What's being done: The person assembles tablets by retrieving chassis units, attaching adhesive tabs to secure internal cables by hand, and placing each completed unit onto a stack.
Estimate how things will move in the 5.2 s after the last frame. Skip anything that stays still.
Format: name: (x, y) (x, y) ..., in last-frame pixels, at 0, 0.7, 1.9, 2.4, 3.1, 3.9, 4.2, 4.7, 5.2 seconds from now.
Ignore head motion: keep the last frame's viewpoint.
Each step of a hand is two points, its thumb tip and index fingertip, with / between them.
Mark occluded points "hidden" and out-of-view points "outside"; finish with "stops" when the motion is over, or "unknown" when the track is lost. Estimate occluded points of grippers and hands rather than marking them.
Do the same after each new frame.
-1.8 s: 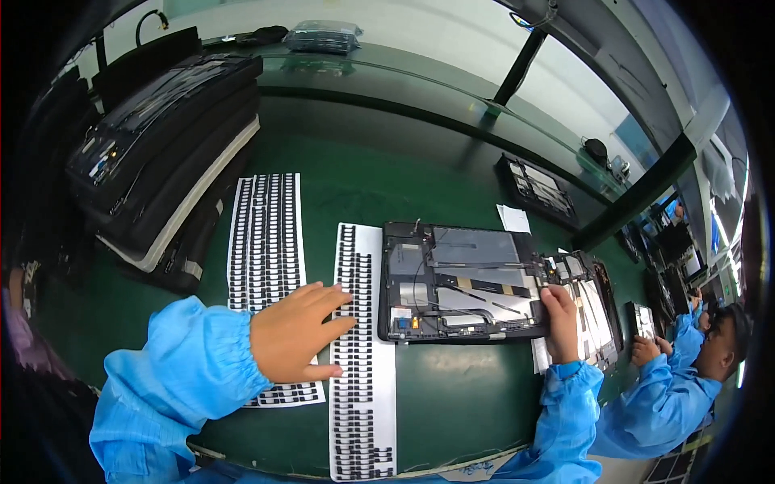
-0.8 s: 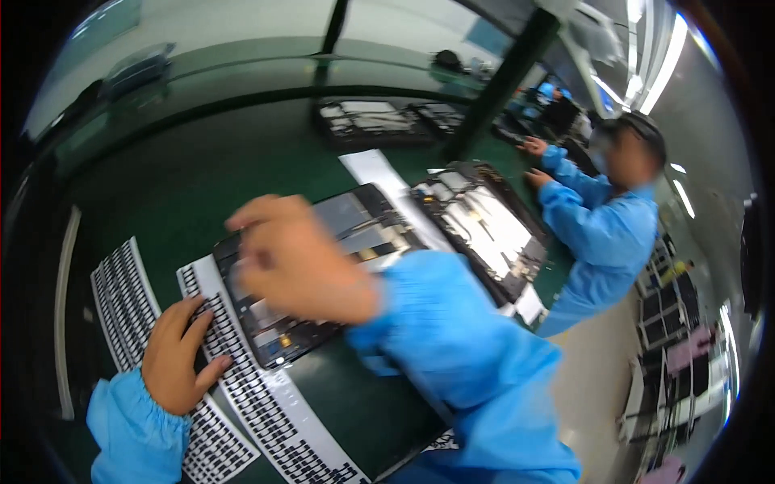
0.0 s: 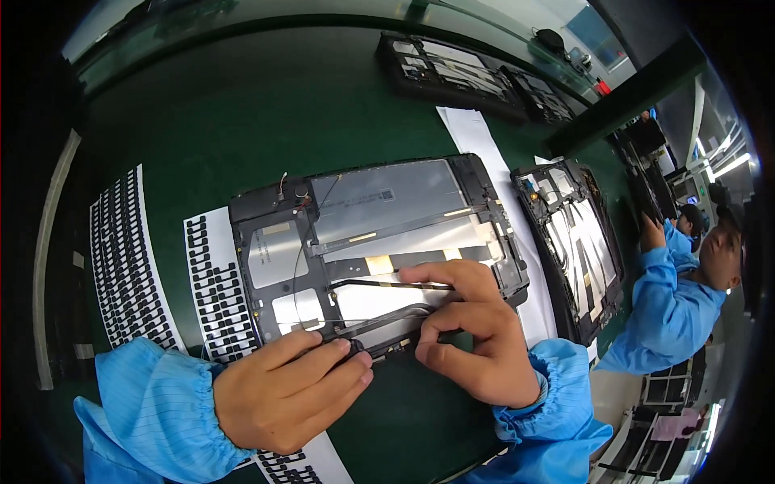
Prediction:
left hand: (333, 394)/(354, 372) (345, 403)/(362, 381) (240, 342)/(233, 290) (236, 341)/(221, 297) (228, 364)/(233, 316) (417, 365)/(440, 336) (416, 366)/(460, 336) unknown
right hand: (428, 351)/(431, 349) (421, 356)/(423, 350) (328, 334)/(317, 328) (227, 274)/(231, 250) (512, 254)/(511, 247) (490, 306)/(491, 306) (492, 307)/(494, 307) (494, 311)/(500, 303) (483, 304)/(488, 299)

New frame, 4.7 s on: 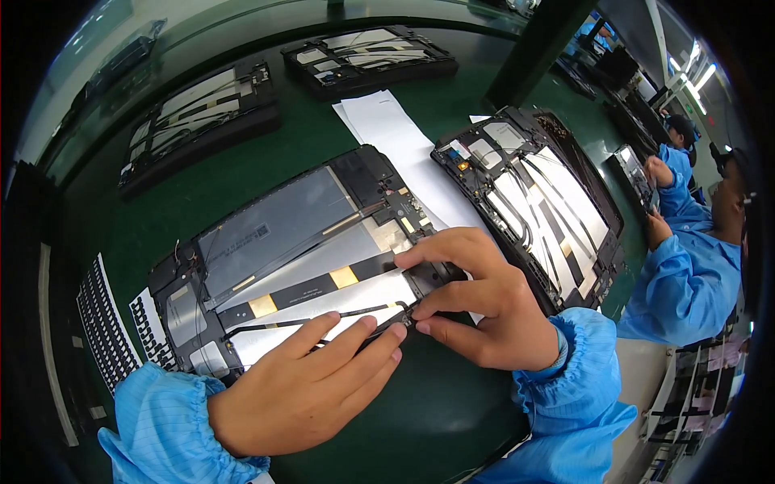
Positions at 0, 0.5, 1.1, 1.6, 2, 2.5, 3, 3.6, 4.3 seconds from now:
open black tablet chassis on foam pad: (303, 272) (303, 272) (254, 279) hidden hidden hidden hidden hidden hidden
open black tablet chassis on foam pad: (200, 121) (200, 121) (200, 121) (200, 121) (200, 121) (131, 172) (170, 125) (260, 335) (260, 335)
right hand: (430, 326)/(430, 318) (418, 319)/(418, 315) (403, 224)/(424, 199) unknown

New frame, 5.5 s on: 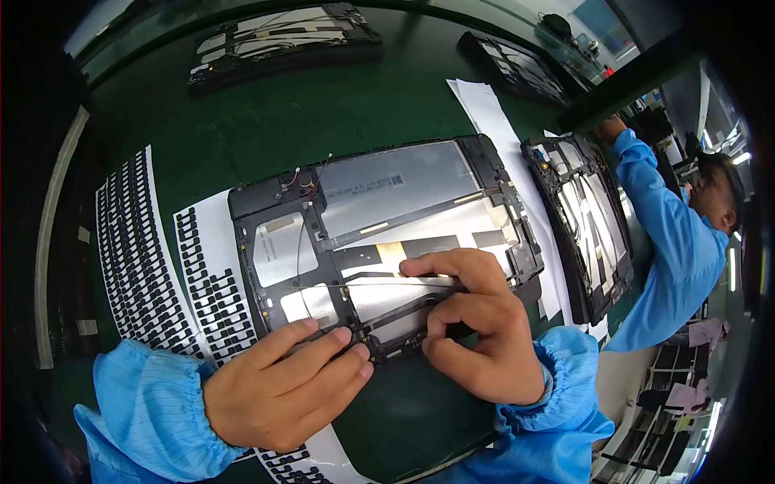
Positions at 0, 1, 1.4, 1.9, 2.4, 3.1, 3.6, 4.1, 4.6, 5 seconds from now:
open black tablet chassis on foam pad: (385, 246) (385, 246) (385, 246) (385, 246) (385, 246) (385, 246) (385, 246) (385, 246) (417, 236) (423, 218)
left hand: (331, 389)/(355, 370) (363, 387)/(391, 363) (228, 338)/(207, 284) (226, 330)/(210, 274) (393, 383)/(433, 344) (380, 387)/(413, 352) (436, 354)/(475, 319) (438, 354)/(476, 318) (330, 373)/(345, 302) (288, 386)/(268, 307)
right hand: (434, 346)/(445, 341) (437, 350)/(437, 344) (265, 301)/(263, 293) (257, 252)/(260, 243) (504, 301)/(505, 301) (503, 294)/(509, 294) (511, 298)/(513, 296) (508, 299)/(514, 298) (523, 266)/(532, 246) (563, 214)/(560, 201)

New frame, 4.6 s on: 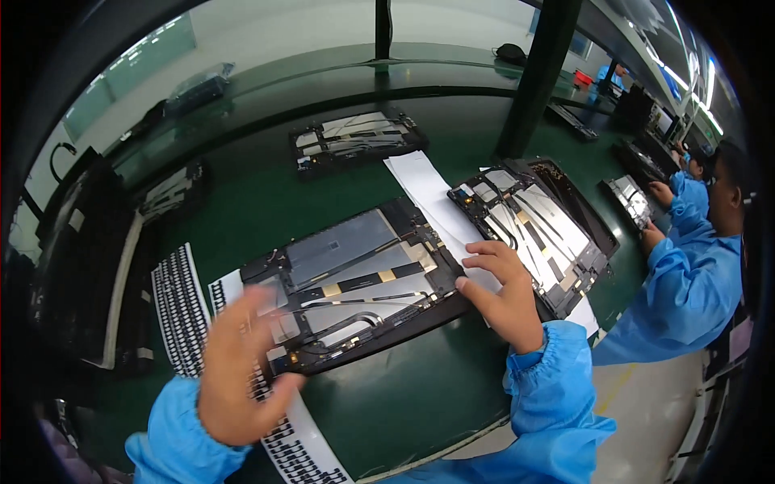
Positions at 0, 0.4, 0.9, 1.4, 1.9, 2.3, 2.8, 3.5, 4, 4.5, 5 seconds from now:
open black tablet chassis on foam pad: (354, 284) (337, 269) (59, 206) (48, 250) (49, 232) stops
open black tablet chassis on foam pad: (172, 191) (172, 191) (172, 191) (174, 196) (176, 201) (260, 160) (287, 142) (445, 128) (341, 287) (330, 288) (330, 288)
partly used white sheet of black adhesive tabs: (276, 411) (276, 411) (276, 411) (276, 411) (276, 411) (276, 411) (276, 411) (317, 382) (236, 388) stops
left hand: (289, 376)/(280, 320) (258, 380)/(244, 328) unknown
right hand: (456, 288)/(461, 269) (463, 231)/(468, 222) (97, 119)/(107, 125) (159, 190)/(156, 177) (207, 219)/(203, 199) (317, 175)/(315, 152) (343, 141)/(364, 123) (592, 164)/(575, 157) (415, 248)/(424, 232) (235, 319)/(243, 315) (225, 312)/(233, 309)

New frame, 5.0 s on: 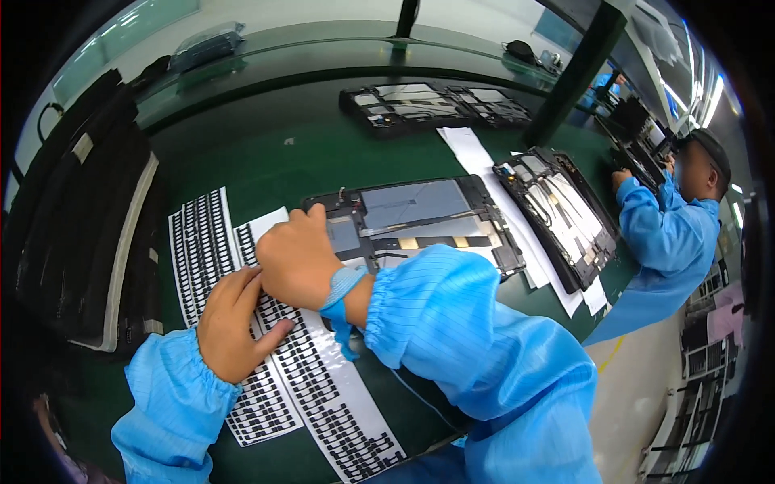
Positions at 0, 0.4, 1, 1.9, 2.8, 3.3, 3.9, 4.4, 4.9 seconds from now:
left hand: (278, 325)/(263, 277) (269, 325)/(263, 276) (369, 344)/(383, 322) (384, 349)/(403, 337) (290, 320)/(282, 278) (257, 326)/(256, 286) (425, 345)/(451, 317) (432, 342)/(443, 319) (446, 340)/(467, 311)
right hand: (270, 266)/(280, 263) (474, 257)/(473, 253) (438, 307)/(442, 305) (443, 317)/(443, 309) (307, 279)/(314, 269) (323, 266)/(322, 263) (488, 291)/(489, 289) (489, 290)/(491, 286) (498, 298)/(500, 286)

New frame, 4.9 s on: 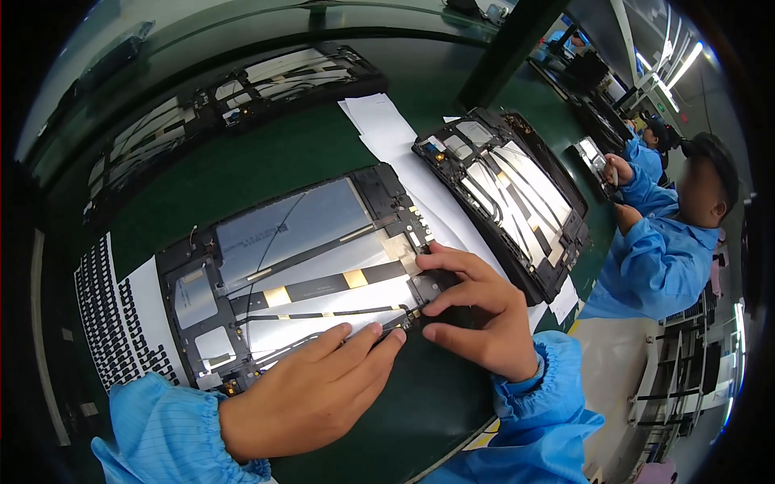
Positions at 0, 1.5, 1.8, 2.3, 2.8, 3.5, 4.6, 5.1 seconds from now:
open black tablet chassis on foam pad: (299, 281) (149, 195) hidden hidden hidden hidden hidden hidden
open black tablet chassis on foam pad: (145, 145) (145, 145) (145, 145) (145, 145) (145, 145) (145, 145) (116, 147) (119, 148)
open black tablet chassis on foam pad: (297, 79) (297, 79) (297, 79) (297, 79) (297, 79) (224, 79) (252, 69) (500, 115)
right hand: (426, 335)/(427, 323) (368, 105)/(370, 81) unknown

